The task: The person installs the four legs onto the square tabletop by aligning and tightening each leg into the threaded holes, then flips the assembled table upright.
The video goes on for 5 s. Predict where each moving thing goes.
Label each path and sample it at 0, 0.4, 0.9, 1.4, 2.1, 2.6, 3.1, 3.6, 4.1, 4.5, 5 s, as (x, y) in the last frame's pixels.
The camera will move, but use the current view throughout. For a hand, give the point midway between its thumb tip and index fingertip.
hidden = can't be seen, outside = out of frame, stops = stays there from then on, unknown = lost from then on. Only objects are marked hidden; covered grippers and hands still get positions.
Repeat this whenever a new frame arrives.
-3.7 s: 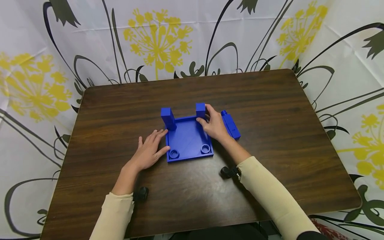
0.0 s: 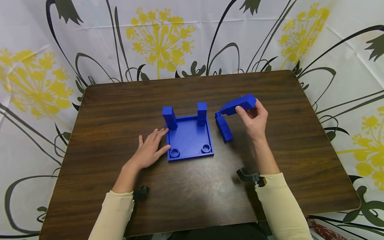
blue square table leg: (238, 105) (199, 122) (173, 143) (170, 146) stops
right hand: (231, 104) (190, 122) (164, 141) (160, 146) stops

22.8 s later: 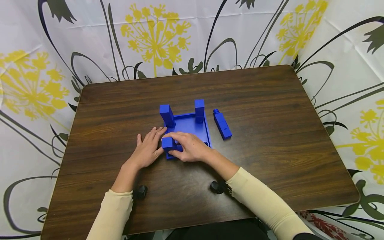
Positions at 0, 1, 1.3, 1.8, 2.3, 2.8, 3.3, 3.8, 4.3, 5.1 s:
blue square table leg: (223, 125) (223, 125) (222, 124) (222, 123) (224, 121) (231, 117) (229, 115) (210, 133) (206, 138) (206, 139)
right hand: (159, 145) (214, 117) (215, 121) (214, 125) (218, 123) (224, 116) (221, 113) (201, 132) (196, 137) (195, 137)

